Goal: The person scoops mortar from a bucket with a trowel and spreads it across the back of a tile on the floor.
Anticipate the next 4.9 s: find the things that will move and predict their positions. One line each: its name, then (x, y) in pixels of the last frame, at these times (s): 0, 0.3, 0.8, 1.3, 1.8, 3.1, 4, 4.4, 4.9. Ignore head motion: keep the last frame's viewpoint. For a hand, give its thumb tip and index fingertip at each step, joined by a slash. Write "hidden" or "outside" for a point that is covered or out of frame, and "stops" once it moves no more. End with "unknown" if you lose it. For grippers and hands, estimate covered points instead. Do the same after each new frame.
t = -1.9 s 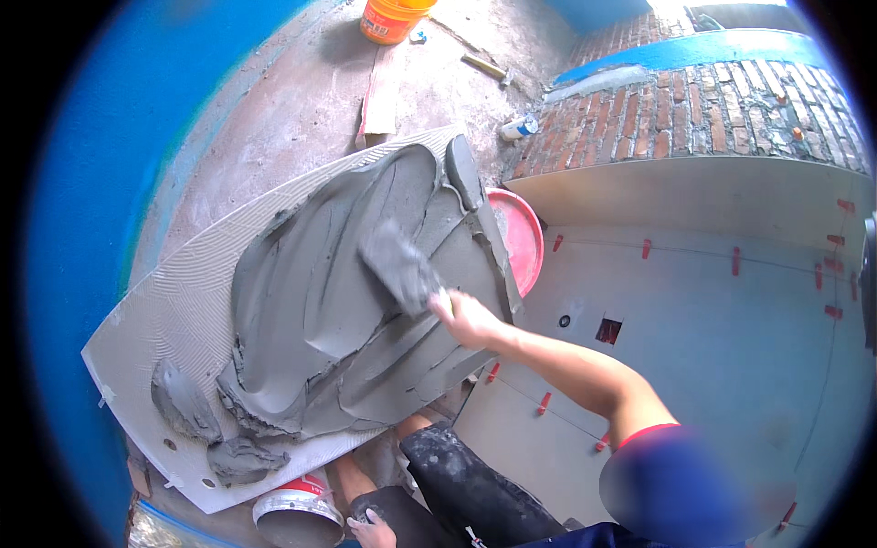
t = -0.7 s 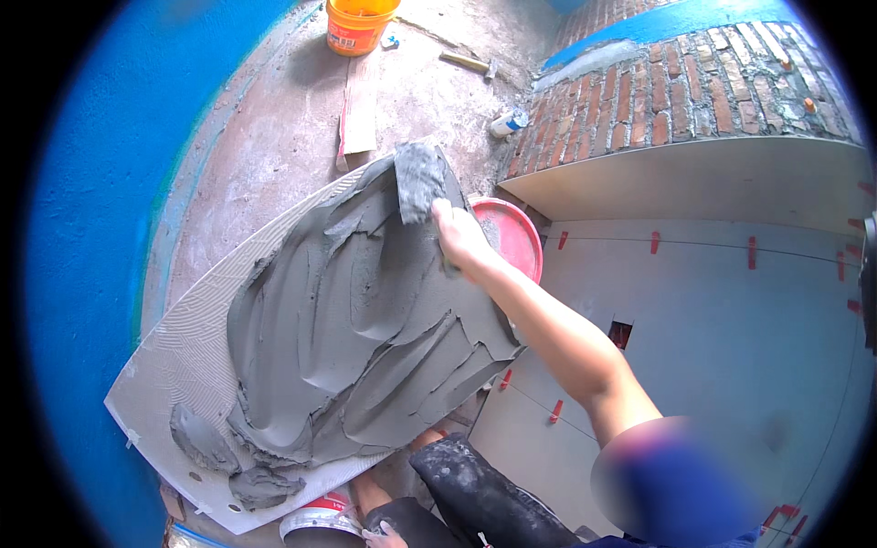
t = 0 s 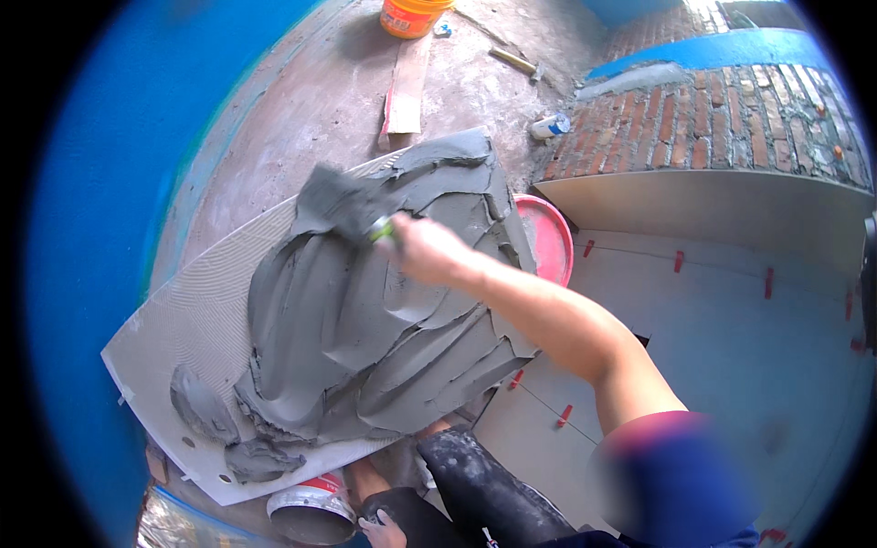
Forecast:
green-handled trowel: (359, 215) (481, 125) (324, 190) (281, 317) (511, 189) (436, 266) (512, 347) (334, 455) (521, 392)
right hand: (386, 239)/(404, 233) (477, 152)/(494, 151) (340, 207)/(360, 215) (312, 328)/(327, 337) (520, 207)/(524, 222) (448, 285)/(470, 289) (507, 364)/(509, 373) (346, 478)/(358, 473) (524, 412)/(525, 417)

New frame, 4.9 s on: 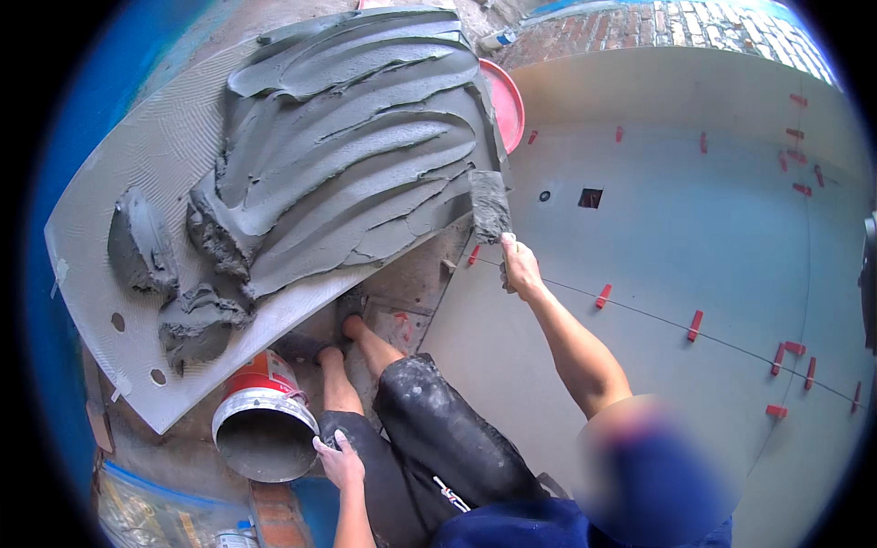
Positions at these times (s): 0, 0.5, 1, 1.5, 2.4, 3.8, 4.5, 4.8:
green-handled trowel: (493, 219) (386, 276) (482, 161) (478, 108) (476, 78) (505, 203) (338, 342) (327, 311)
right hand: (501, 235)/(499, 254) (404, 300)/(419, 298) (492, 173)/(476, 187) (478, 130)/(480, 141) (488, 90)/(476, 101) (511, 234)/(509, 241) (389, 350)/(391, 344) (363, 337)/(365, 327)

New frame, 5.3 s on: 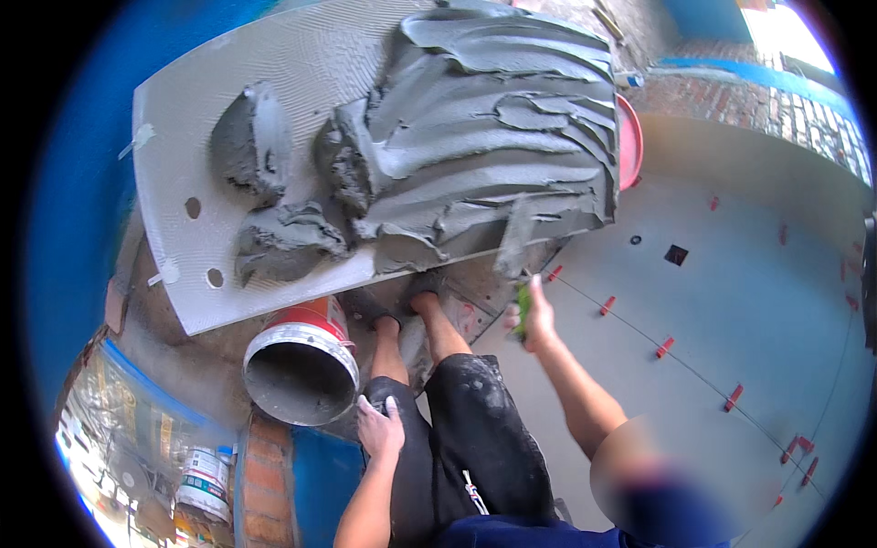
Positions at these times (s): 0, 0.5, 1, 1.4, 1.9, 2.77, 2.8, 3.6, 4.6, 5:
green-handled trowel: (517, 258) (293, 281) (468, 234) (317, 211) (301, 137) (359, 136) (371, 151) (414, 44) (399, 67) (353, 113)
left hand: (387, 401)/(357, 400) (394, 403)/(363, 399) (391, 396)/(363, 397) (402, 393)/(372, 393) (400, 396)/(372, 397) (401, 383)/(375, 389) (401, 382)/(375, 389) (398, 362)/(367, 369) (354, 350)/(324, 353) (360, 350)/(329, 353)
right hand: (522, 281)/(503, 300) (307, 320)/(331, 325) (479, 271)/(503, 260) (339, 222)/(333, 253) (342, 156)/(361, 119) (381, 154)/(410, 142) (403, 168)/(429, 147) (448, 75)/(468, 57) (419, 95)/(439, 91) (362, 125)/(355, 162)

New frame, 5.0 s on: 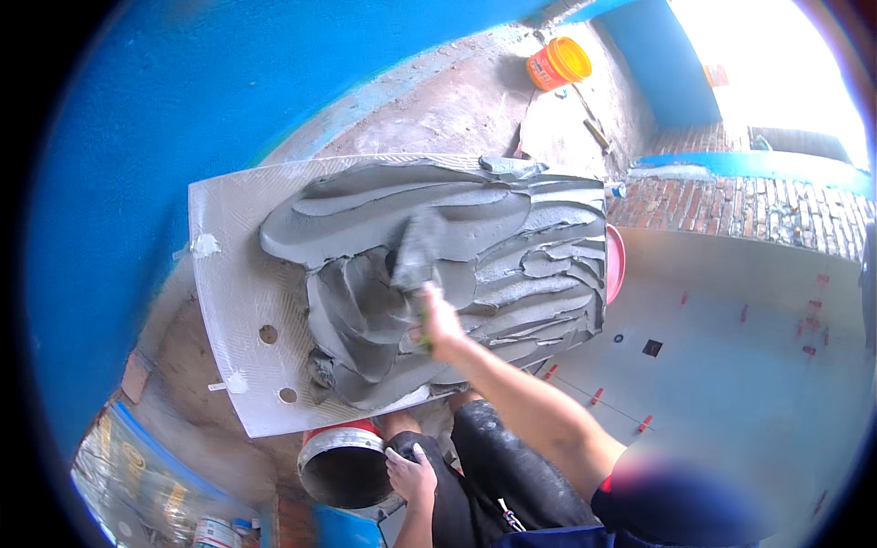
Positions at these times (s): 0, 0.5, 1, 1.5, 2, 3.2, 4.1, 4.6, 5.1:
green-handled trowel: (417, 266) (438, 237) (350, 248) (467, 158) (549, 175) (526, 208) (534, 240) (372, 302) (276, 196)
left hand: (415, 449)/(385, 451) (414, 448)/(384, 449) (415, 450)/(385, 454) (425, 454)/(398, 459) (436, 457)/(410, 466) (431, 463)/(405, 472) (455, 459)/(432, 469) (444, 463)/(422, 471) (433, 457)/(409, 463)
right hand: (429, 282)/(417, 306) (452, 270)/(469, 265) (383, 251)/(372, 281) (477, 184)/(487, 186) (554, 203)/(558, 204) (539, 219)/(525, 233) (541, 250)/(532, 268) (394, 314)/(416, 310) (316, 216)/(334, 196)

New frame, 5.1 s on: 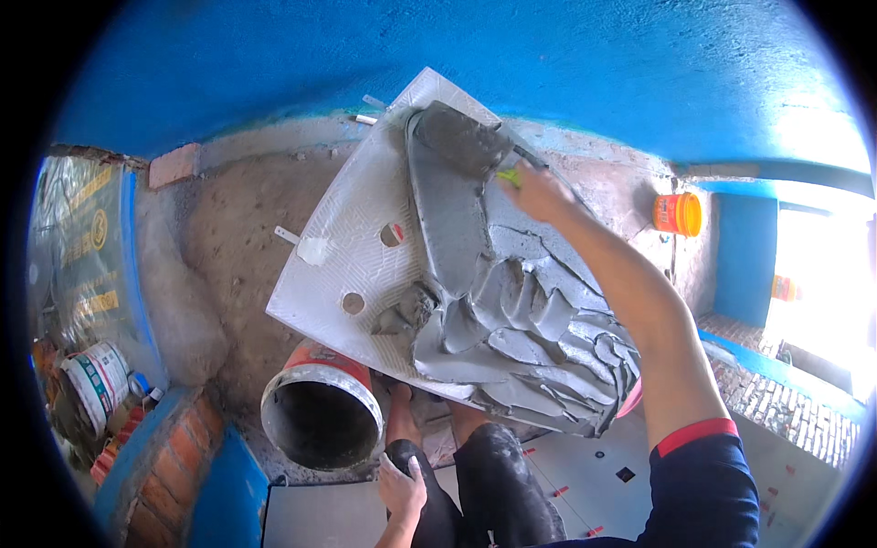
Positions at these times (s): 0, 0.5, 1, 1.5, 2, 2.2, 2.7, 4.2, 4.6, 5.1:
green-handled trowel: (473, 148) (507, 173) (511, 145) (526, 167) (544, 154) (566, 222) (392, 182) (437, 105) (445, 114) (402, 103)
right hand: (496, 189)/(511, 188) (533, 207)/(548, 196) (522, 169)/(533, 181) (550, 198)/(549, 205) (544, 168)/(550, 175) (570, 234)/(559, 250) (413, 209)/(424, 230) (456, 143)/(476, 135) (469, 134)/(483, 126) (447, 117)/(432, 131)

